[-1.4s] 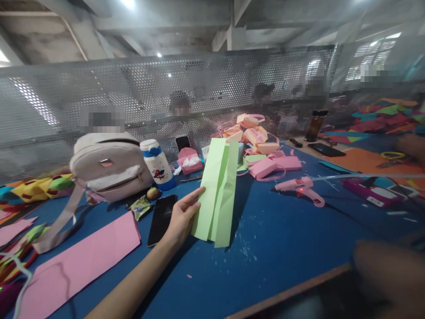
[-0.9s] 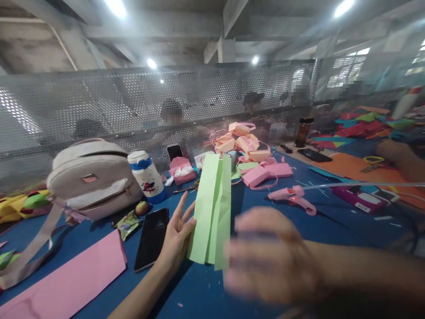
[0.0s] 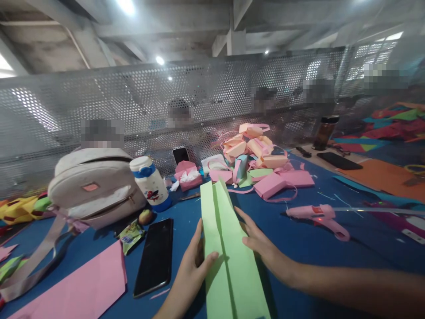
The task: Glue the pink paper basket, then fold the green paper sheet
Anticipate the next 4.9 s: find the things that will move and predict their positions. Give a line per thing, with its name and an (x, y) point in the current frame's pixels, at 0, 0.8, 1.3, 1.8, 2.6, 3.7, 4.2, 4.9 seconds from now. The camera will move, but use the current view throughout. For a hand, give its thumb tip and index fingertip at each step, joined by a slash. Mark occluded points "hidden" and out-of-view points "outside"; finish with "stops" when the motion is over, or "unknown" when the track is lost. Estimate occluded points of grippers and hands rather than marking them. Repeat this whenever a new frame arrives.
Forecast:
green paper sheet: (229, 251) (226, 244) (229, 245) (229, 248) (245, 293) (245, 295) (248, 302) (240, 307)
left hand: (214, 247)/(200, 218) (214, 237)/(202, 210) (211, 236)/(206, 217) (205, 237)/(209, 232) (210, 263)/(220, 256) (165, 286)/(200, 258) (206, 257)/(205, 248) (210, 276)/(207, 267)
right hand: (243, 234)/(234, 208) (248, 255)/(229, 216) (245, 224)/(234, 207) (248, 237)/(238, 225) (251, 247)/(240, 247) (279, 245)/(259, 240) (259, 244)/(251, 242) (264, 257)/(263, 253)

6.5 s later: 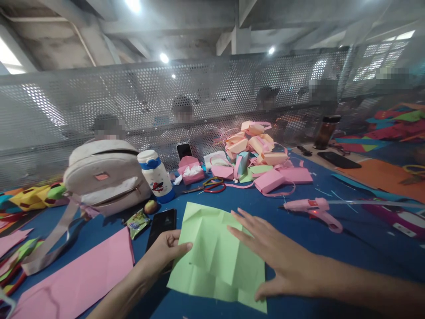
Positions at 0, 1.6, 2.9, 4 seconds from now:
green paper sheet: (218, 254) (231, 247) (235, 258) (244, 278)
left hand: (197, 248)/(199, 245) (211, 199)/(203, 198) (206, 240)/(205, 239) (199, 265)/(227, 254)
right hand: (255, 300)/(230, 230) (280, 228)/(274, 183) (245, 225)/(243, 224) (261, 232)/(235, 231)

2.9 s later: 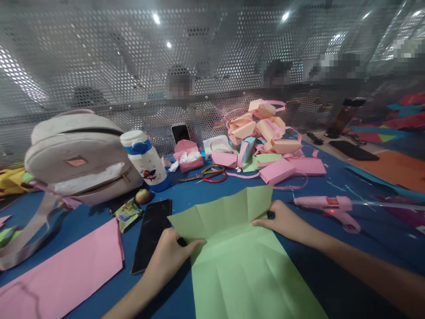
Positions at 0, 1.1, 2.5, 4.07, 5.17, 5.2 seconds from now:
green paper sheet: (238, 260) (248, 285) (230, 260) (249, 269) (239, 268) (239, 268)
left hand: (205, 239)/(203, 237) (196, 266)/(229, 255) (222, 280)/(233, 256) (212, 267)/(215, 241) (215, 271)/(225, 238) (215, 271)/(224, 238)
right hand: (250, 223)/(247, 220) (269, 231)/(239, 230) (242, 274)/(222, 234) (251, 256)/(252, 211) (246, 278)/(229, 229) (246, 278)/(229, 228)

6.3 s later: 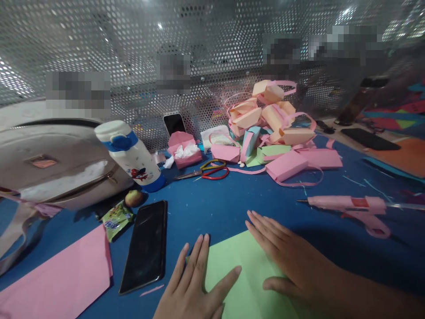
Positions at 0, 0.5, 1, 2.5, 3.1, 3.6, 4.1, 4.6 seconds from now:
green paper sheet: (244, 279) (242, 275) (234, 281) (241, 282) outside outside (239, 293) outside
left hand: (206, 282)/(242, 267) (226, 293)/(255, 283) outside/(260, 318) outside outside outside/(218, 292) (210, 278)/(205, 246) (215, 246)/(199, 247)
right hand: (261, 294)/(248, 225) (259, 290)/(247, 226) (256, 286)/(235, 237) (268, 284)/(249, 231) outside/(270, 250) (293, 275)/(259, 268) (284, 197)/(265, 179) (234, 240)/(207, 213)

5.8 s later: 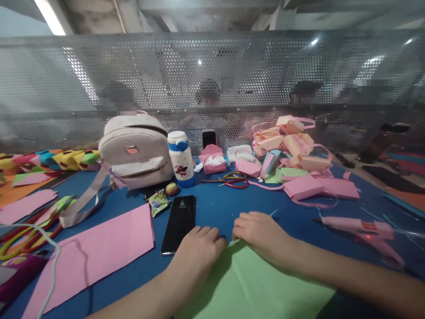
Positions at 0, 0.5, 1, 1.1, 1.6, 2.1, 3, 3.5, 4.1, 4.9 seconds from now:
green paper sheet: (249, 285) (245, 274) (252, 277) (252, 277) (236, 250) (249, 231) (256, 236) (254, 242) (257, 255) (214, 194)
left hand: (212, 247)/(221, 249) (201, 278)/(212, 256) unknown
right hand: (238, 235)/(240, 242) (268, 243)/(250, 233) (272, 235)/(262, 226) (272, 227)/(259, 226) (261, 210)/(246, 194) (275, 226)/(262, 209) (273, 238)/(254, 232) (274, 236)/(255, 228) (272, 232)/(253, 223) (227, 231)/(220, 219)

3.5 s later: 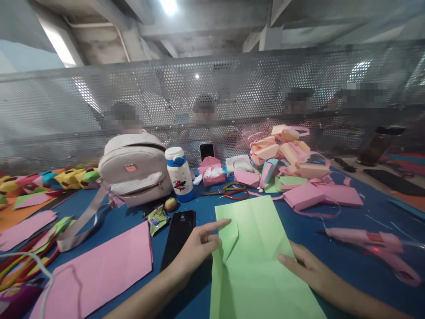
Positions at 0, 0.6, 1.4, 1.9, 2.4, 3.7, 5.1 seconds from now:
green paper sheet: (256, 261) (259, 276) (211, 210) (204, 212) (214, 211) (223, 227) (231, 251)
left hand: (226, 243)/(230, 221) (230, 264)/(231, 239) (208, 227)/(207, 212) (213, 235)/(217, 218) (213, 233)/(227, 234) (220, 244)/(224, 251) (224, 302)/(255, 307)
right hand: (275, 254)/(257, 244) (273, 250)/(254, 239) (225, 251)/(218, 238) (224, 239)/(221, 241) (234, 234)/(229, 241) (241, 238)/(238, 240) (277, 263)/(266, 264)

